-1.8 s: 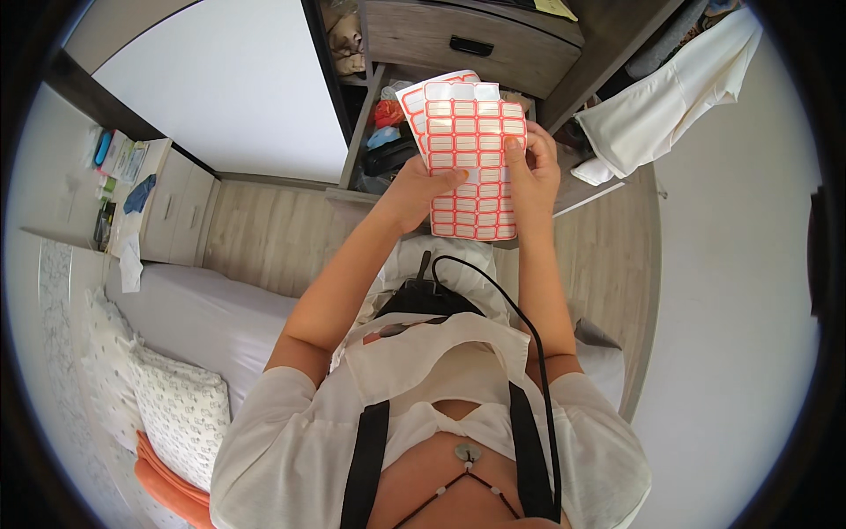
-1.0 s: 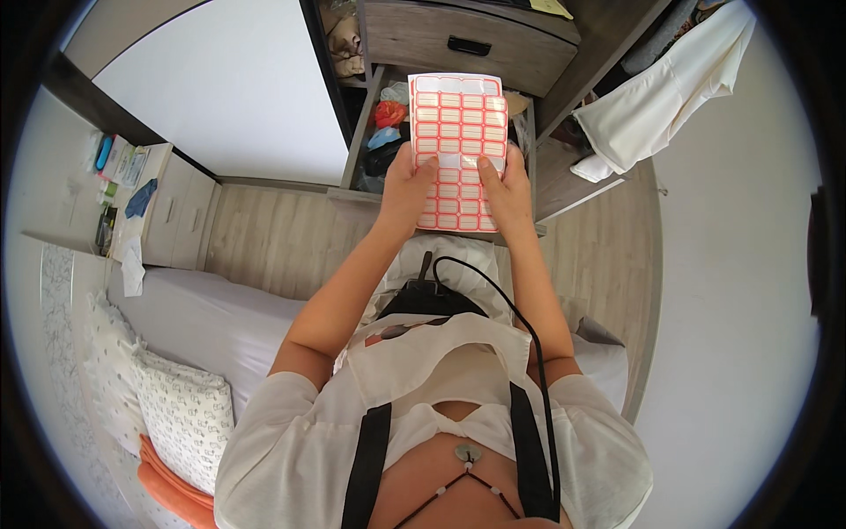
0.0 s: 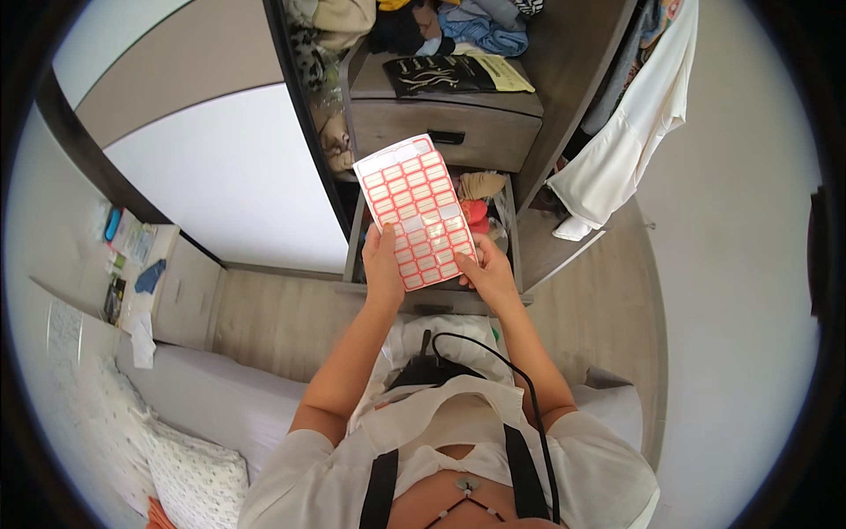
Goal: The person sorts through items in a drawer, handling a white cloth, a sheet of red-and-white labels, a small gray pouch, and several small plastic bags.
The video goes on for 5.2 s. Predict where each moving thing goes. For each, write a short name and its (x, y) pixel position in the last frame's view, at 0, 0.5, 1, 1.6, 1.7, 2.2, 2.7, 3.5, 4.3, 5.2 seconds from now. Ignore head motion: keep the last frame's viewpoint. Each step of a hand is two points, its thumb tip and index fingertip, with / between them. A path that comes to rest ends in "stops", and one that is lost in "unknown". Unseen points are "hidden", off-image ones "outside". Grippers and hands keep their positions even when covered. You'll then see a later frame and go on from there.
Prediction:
red-and-white label sheets: (415, 212) (438, 133) (413, 59) (410, 85) (409, 90) (407, 112) stops
gray drawstring pouch: hidden (448, 268) (448, 268) (448, 268) (436, 265) (450, 234) (474, 245) (411, 283) (433, 283) (397, 279)
left hand: (388, 224)/(398, 217) (408, 165)/(413, 157) (403, 107)/(395, 96) (370, 213)/(376, 204) (371, 219)/(377, 210) (382, 237)/(386, 227) (424, 260)/(440, 246) (389, 287)/(391, 277) (420, 297)/(416, 287) (375, 291)/(367, 276)
right hand: (458, 255)/(460, 242) (482, 185)/(473, 190) (449, 96)/(441, 99) (452, 224)/(449, 211) (446, 261)/(443, 238) (473, 219)/(469, 215) (513, 218)/(497, 215) (426, 279)/(435, 275) (457, 284)/(462, 273) (432, 302)/(430, 288)

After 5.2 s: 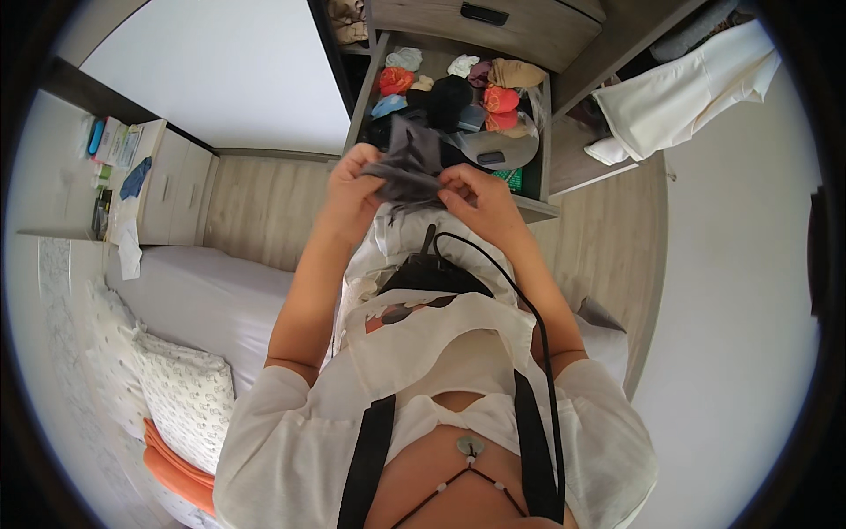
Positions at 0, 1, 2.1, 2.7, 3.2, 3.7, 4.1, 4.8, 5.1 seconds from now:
gray drawstring pouch: (410, 165) (284, 159) (351, 151) (351, 152) (367, 140) (384, 104) (385, 106) (372, 180) (353, 191)
black case: (379, 131) (435, 91) (442, 77) (442, 77) (442, 86) (444, 122) hidden hidden hidden
left hand: (380, 177)/(371, 159) (257, 151)/(263, 137) (338, 136)/(338, 128) (337, 142)/(337, 133) (356, 133)/(350, 122) (388, 91)/(384, 86) (437, 125)/(435, 115) (367, 164)/(367, 156) (331, 157)/(335, 158)
right hand: (447, 197)/(446, 181) (462, 100)/(465, 84) (483, 98)/(483, 95) (479, 124)/(477, 120) (456, 89)/(452, 75) (482, 136)/(480, 135) (437, 141)/(444, 133) (385, 177)/(396, 158) (407, 173)/(407, 169)

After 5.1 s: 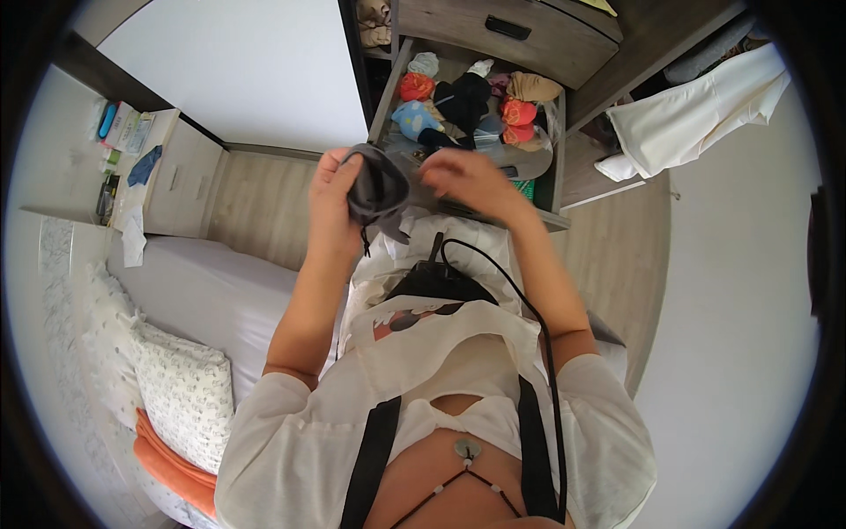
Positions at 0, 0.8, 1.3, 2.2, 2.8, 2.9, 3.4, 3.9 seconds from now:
gray drawstring pouch: (377, 190) (378, 177) (368, 181) (370, 184) (362, 189) (363, 188) (359, 186) (372, 179)
small clear plastic bags: hidden (407, 155) (407, 155) (407, 155) (395, 153) (395, 154) (403, 151) (413, 123)
left hand: (356, 155)/(359, 156) (358, 146)/(360, 147) (350, 154)/(351, 157) (352, 157)/(354, 159) (340, 160)/(343, 160) (341, 161)/(344, 161) (337, 159)/(340, 160) (353, 156)/(355, 156)
right hand: (428, 177)/(426, 174) (489, 149)/(494, 134) (504, 122)/(503, 120) (445, 144)/(443, 128) (421, 165)/(400, 147) (419, 165)/(398, 150) (420, 154)/(415, 150) (425, 125)/(420, 128)

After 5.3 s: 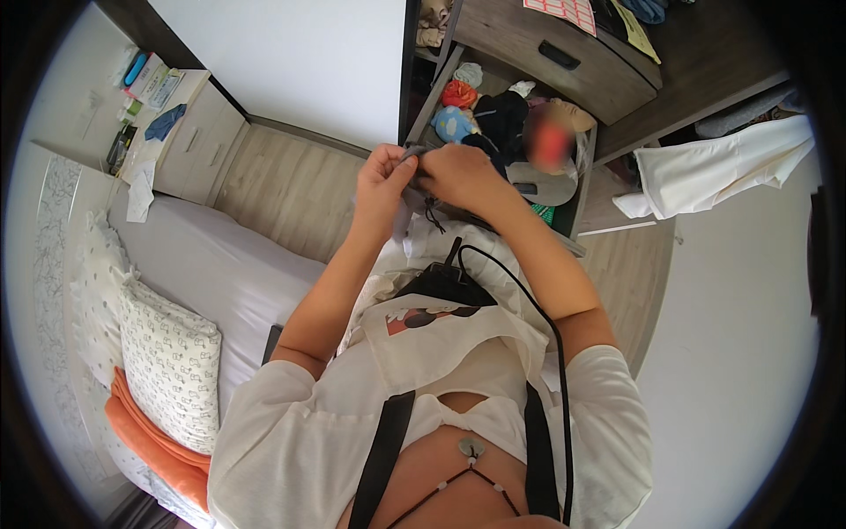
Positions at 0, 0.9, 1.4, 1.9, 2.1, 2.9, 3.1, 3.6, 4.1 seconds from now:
gray drawstring pouch: (412, 188) (396, 187) (396, 186) (395, 185) (395, 184) (394, 182) (384, 183) (395, 182) (419, 174)
small clear plastic bag: hidden hidden hidden (432, 160) (432, 160) (445, 139) (447, 138) (456, 136) (468, 133)
left hand: (412, 156)/(411, 158) (380, 163)/(379, 167) (380, 159)/(381, 163) (379, 159)/(380, 162) (378, 158)/(379, 163) (378, 156)/(381, 159) (367, 160)/(370, 163) (377, 158)/(380, 160) (404, 146)/(403, 149)
right hand: (423, 181)/(426, 174) (460, 170)/(447, 155) (459, 148)/(459, 147) (462, 138)/(458, 128) (451, 148)/(439, 139) (454, 147)/(459, 144) (441, 176)/(439, 171) (423, 181)/(416, 175) (485, 135)/(478, 130)

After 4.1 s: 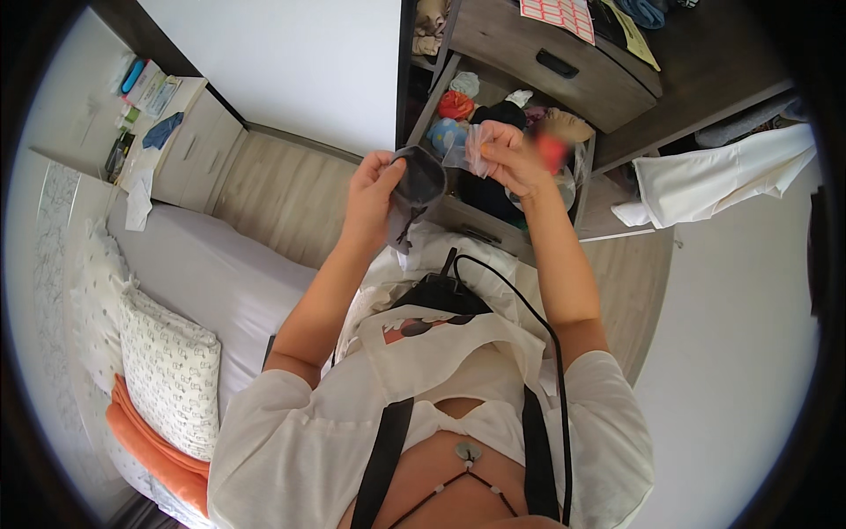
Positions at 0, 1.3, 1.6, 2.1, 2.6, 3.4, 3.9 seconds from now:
gray drawstring pouch: (415, 188) (423, 204) (415, 206) (427, 196) (452, 178) (460, 157) (449, 160)
round pale-green mirror: (558, 192) (558, 192) (558, 192) (538, 192) (538, 183) (626, 58) (631, 38)
small clear plastic bag: (464, 148) hidden hidden (428, 191) (464, 160) hidden hidden
left hand: (400, 160)/(399, 162) (407, 164)/(410, 168) (402, 172)/(405, 178) (406, 158)/(409, 164) (433, 132)/(433, 138) (441, 100)/(442, 104) (428, 105)/(430, 111)
right hand: (481, 149)/(475, 144) (443, 197)/(440, 181) (435, 216)/(428, 209) (554, 220)/(555, 210) (554, 199)/(552, 195) (653, 108)/(645, 109) (637, 62)/(622, 57)

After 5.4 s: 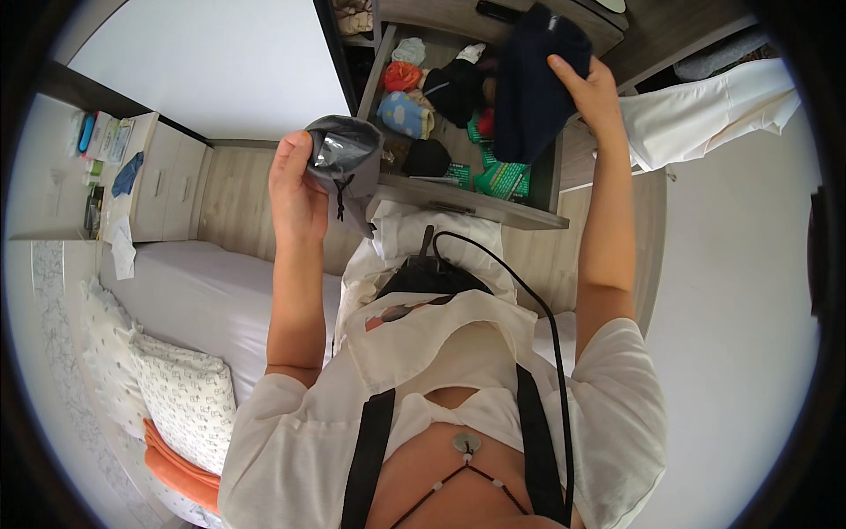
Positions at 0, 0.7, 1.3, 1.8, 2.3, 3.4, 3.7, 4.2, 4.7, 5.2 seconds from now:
gray drawstring pouch: (345, 165) (343, 164) (341, 164) (366, 179) (368, 180) (318, 187) (325, 181) stops
navy cloth: (535, 86) (517, 102) stops
light blue dotted socks: (403, 115) (403, 115) (403, 115) (410, 104) (447, 51) (462, 53) stops
black rolled socks: (426, 157) (424, 166) (448, 47) (453, 83) stops
tiny clear plastic bag: hidden hidden hidden hidden (400, 75) (399, 81) (401, 109) (321, 189) (327, 185) (322, 182)
small plastic bag with jewelry: hidden hidden (382, 154) (382, 154) (382, 154) (382, 154) (382, 154) (389, 145) (418, 118) (426, 122)
amber bead bracelet: hidden hidden (400, 157) (400, 157) (400, 157) (400, 157) (400, 157) (415, 148) (427, 140) (429, 136)
left hand: (302, 136)/(309, 137) (300, 139)/(306, 140) (303, 138)/(308, 142) (346, 150)/(350, 156) (350, 150)/(353, 158) (288, 160)/(296, 165) (292, 160)/(301, 167) (289, 168)/(297, 173) (299, 164)/(307, 170) (293, 162)/(302, 167)
right hand: (550, 59)/(554, 54) (455, 170)/(417, 147) (446, 75)/(470, 58) (427, 120)/(417, 88) (448, 59)/(467, 39) (409, 85)/(409, 69) (412, 107)/(414, 103) (395, 157)/(386, 137) (427, 135)/(426, 116) (461, 185)/(466, 172)

